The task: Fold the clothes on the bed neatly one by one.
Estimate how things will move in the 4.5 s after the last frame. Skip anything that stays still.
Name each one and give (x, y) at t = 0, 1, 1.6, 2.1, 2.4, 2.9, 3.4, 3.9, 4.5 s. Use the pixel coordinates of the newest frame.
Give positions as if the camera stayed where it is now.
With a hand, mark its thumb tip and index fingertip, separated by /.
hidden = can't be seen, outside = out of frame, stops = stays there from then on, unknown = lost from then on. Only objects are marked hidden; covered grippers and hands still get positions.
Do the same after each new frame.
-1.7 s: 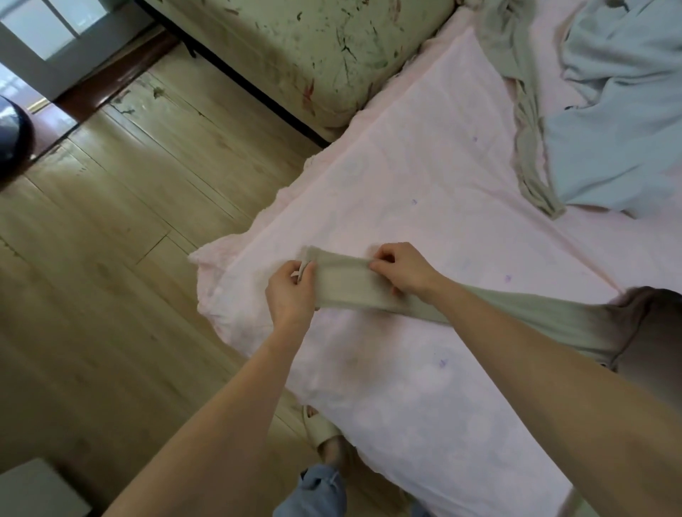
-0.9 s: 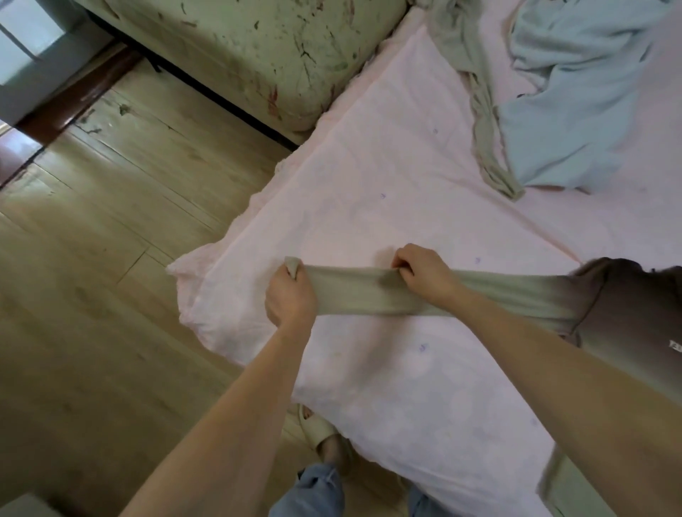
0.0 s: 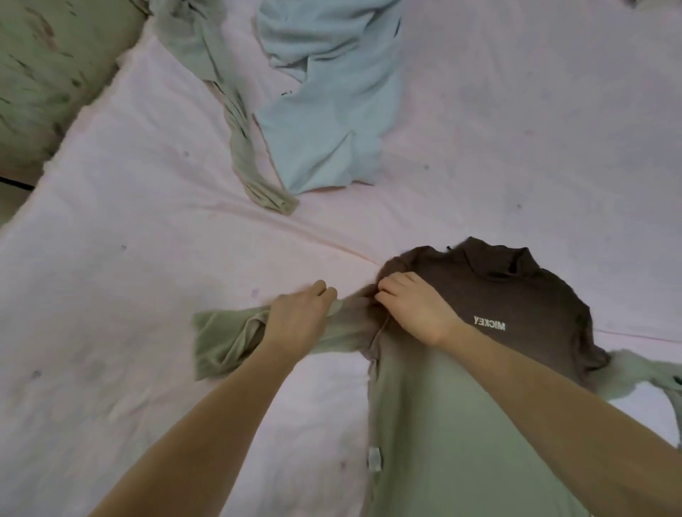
brown and green long-sleeved Mickey shirt: (474, 400) (475, 383) (485, 393) (477, 404) (474, 424) (490, 423) (490, 410) (486, 418) (477, 408)
left hand: (316, 327)/(321, 313) (312, 275)/(293, 287) (293, 296)/(277, 299) (292, 296)/(273, 294) (299, 304)/(278, 316) (522, 369)/(503, 374) (386, 373)/(407, 369) (417, 365)/(419, 358) (413, 369)/(423, 353)
right hand: (389, 305)/(384, 303) (383, 257)/(366, 243) (334, 359)/(338, 345) (346, 327)/(365, 303) (368, 324)/(353, 319) (547, 403)/(516, 404) (528, 420)/(531, 409) outside (509, 478)/(501, 454)

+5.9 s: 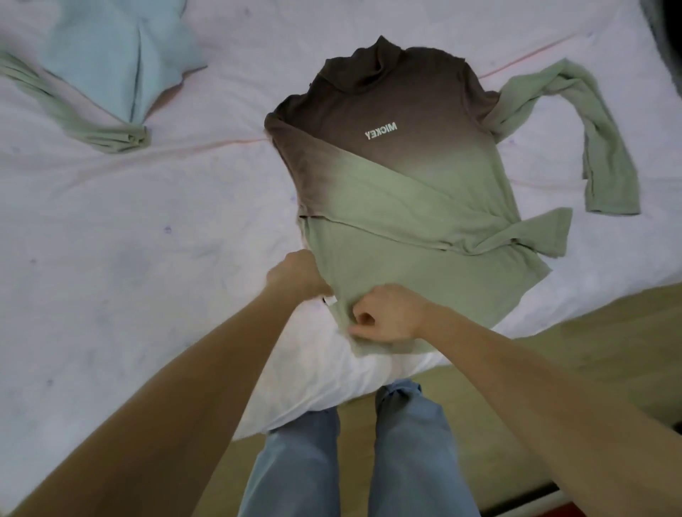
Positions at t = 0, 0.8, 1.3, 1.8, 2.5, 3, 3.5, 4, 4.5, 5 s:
brown and green long-sleeved Mickey shirt: (405, 203) (398, 194) (389, 195) (394, 180) (398, 178) (396, 177) (398, 173) (401, 188) (396, 198) (403, 201)
left hand: (326, 287)/(313, 276) (273, 131)/(273, 130) (283, 110)/(286, 98) (272, 89)/(270, 101) (328, 60)/(322, 62) (330, 46)/(320, 55) (325, 58)/(312, 53) (302, 192)/(292, 153) (308, 179)/(317, 139) (421, 209)/(430, 193)
right hand: (351, 323)/(377, 325) (289, 140)/(301, 141) (319, 63)/(334, 60) (322, 40)/(325, 45) (373, 59)/(381, 53) (372, 23)/(376, 32) (367, 34)/(367, 34) (323, 143)/(322, 136) (336, 200)/(338, 177) (498, 243)/(497, 217)

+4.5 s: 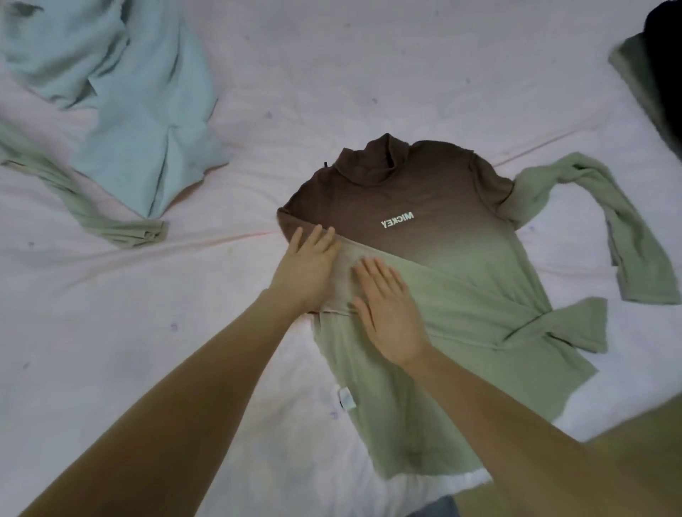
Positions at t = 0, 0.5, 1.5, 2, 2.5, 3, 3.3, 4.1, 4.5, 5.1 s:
brown and green long-sleeved Mickey shirt: (421, 293) (429, 294) (448, 305) (445, 303) (446, 303) (466, 310) (441, 298) (447, 299) (449, 301) (452, 302)
left hand: (327, 271)/(337, 230) (448, 304)/(456, 286) (478, 370)/(481, 365) (525, 365)/(535, 326) (561, 373)/(550, 321) (548, 317)/(535, 338) (543, 346)/(529, 321) (549, 381)/(558, 342) (520, 319)/(507, 325) (553, 360)/(538, 315)
right hand: (357, 296)/(358, 269) (536, 343)/(529, 311) (596, 384)/(586, 388) (613, 342)/(622, 356) (610, 344)/(618, 355) (579, 424)/(579, 419) (570, 344)/(572, 354) (598, 373)/(582, 365) (604, 382)/(591, 386) (565, 403)/(555, 383)

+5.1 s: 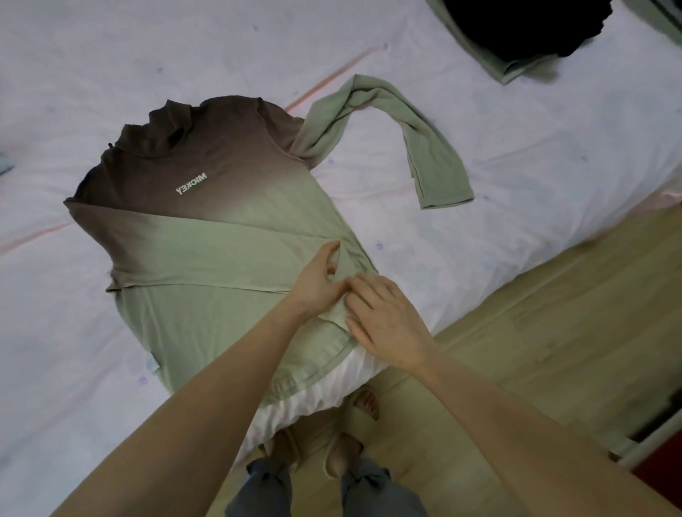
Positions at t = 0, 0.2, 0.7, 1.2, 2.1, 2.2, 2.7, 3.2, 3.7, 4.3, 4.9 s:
brown and green long-sleeved Mickey shirt: (234, 248) (234, 248) (239, 242) (223, 209) (238, 249) (233, 247) (226, 239) (225, 239) (233, 238) (237, 246) (228, 251)
left hand: (349, 279)/(337, 242) (329, 275)/(334, 239) (287, 165)/(290, 155) (361, 101)/(358, 115) (181, 202)/(160, 199) (240, 167)/(221, 152) (280, 143)/(258, 151) (268, 138)/(279, 157) (215, 172)/(203, 172) (167, 278)/(174, 277) (195, 229)/(186, 225)
right hand: (349, 315)/(351, 299) (359, 339)/(348, 316) (385, 171)/(389, 164) (418, 120)/(423, 112) (281, 114)/(254, 120) (284, 114)/(256, 118) (243, 114)/(244, 115) (266, 105)/(262, 109) (262, 153)/(266, 155) (250, 226)/(243, 226) (267, 188)/(258, 187)

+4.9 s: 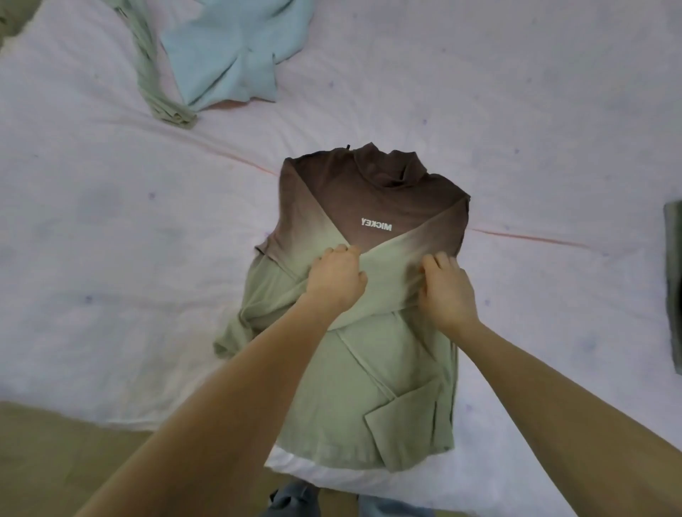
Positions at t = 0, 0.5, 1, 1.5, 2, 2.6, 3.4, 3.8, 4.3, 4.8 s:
brown and green long-sleeved Mickey shirt: (362, 298) (357, 289) (365, 281) (371, 281) (366, 288) (360, 298) (348, 302) (343, 307) (364, 297) (369, 292)
left hand: (360, 267)/(353, 253) (436, 245)/(420, 232) (462, 227)/(452, 227) (435, 239)/(438, 233) (414, 276)/(414, 258) (253, 345)/(240, 339) (187, 290)/(167, 296) (154, 338)/(135, 324) (327, 274)/(322, 258) (340, 266)/(320, 259)
right hand: (433, 284)/(426, 275) (479, 298)/(477, 298) (477, 207)/(473, 209) (454, 295)/(456, 283) (480, 292)/(477, 292) (280, 356)/(284, 323) (268, 283)/(252, 271) (267, 280)/(258, 279) (401, 247)/(386, 228) (414, 244)/(405, 233)

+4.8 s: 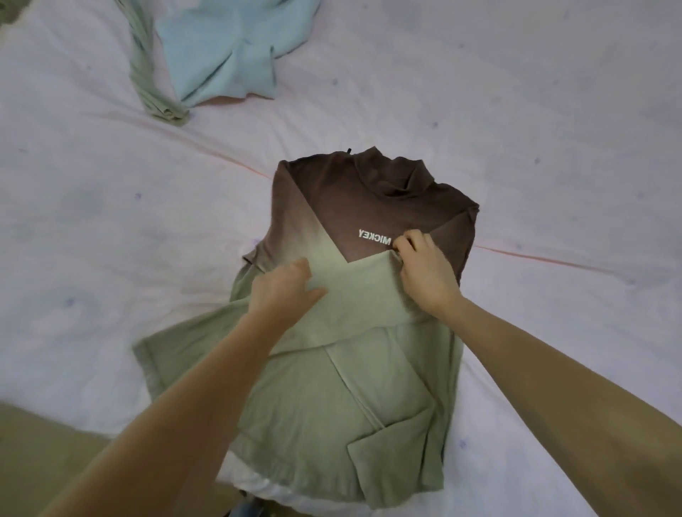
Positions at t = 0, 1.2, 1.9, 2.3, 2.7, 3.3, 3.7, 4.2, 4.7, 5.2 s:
brown and green long-sleeved Mickey shirt: (357, 311) (317, 335) (312, 351) (330, 337) (330, 335) (336, 328) (336, 327) (351, 309) (350, 307) (341, 341)
left hand: (325, 283)/(305, 273) (181, 410)/(142, 401) (231, 416)/(248, 422) (253, 389)/(276, 381) (244, 383)/(264, 384) (242, 380)/(233, 360) (272, 295)/(279, 269) (326, 187)/(329, 155) (329, 199)/(320, 181) (287, 238)/(294, 227)
right hand: (409, 261)/(400, 248) (250, 400)/(256, 374) (286, 386)/(258, 398) (260, 421)/(255, 414) (230, 416)/(234, 404) (274, 412)/(274, 412) (357, 338)/(359, 342) (435, 226)/(449, 193) (427, 233)/(442, 219) (465, 312)/(450, 303)

